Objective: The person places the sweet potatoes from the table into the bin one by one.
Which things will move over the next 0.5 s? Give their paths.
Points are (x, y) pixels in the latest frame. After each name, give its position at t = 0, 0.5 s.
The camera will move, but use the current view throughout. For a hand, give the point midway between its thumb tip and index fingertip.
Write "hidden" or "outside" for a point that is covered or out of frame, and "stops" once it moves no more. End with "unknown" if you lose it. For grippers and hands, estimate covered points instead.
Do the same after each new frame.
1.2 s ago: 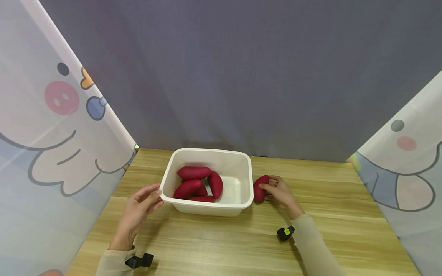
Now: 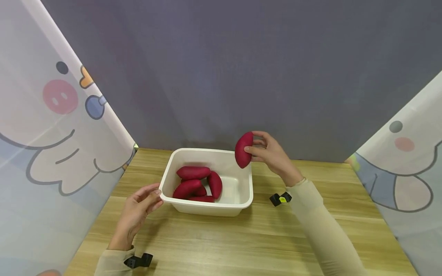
red sweet potato: (244, 150) (209, 150)
right hand: (249, 141) (209, 141)

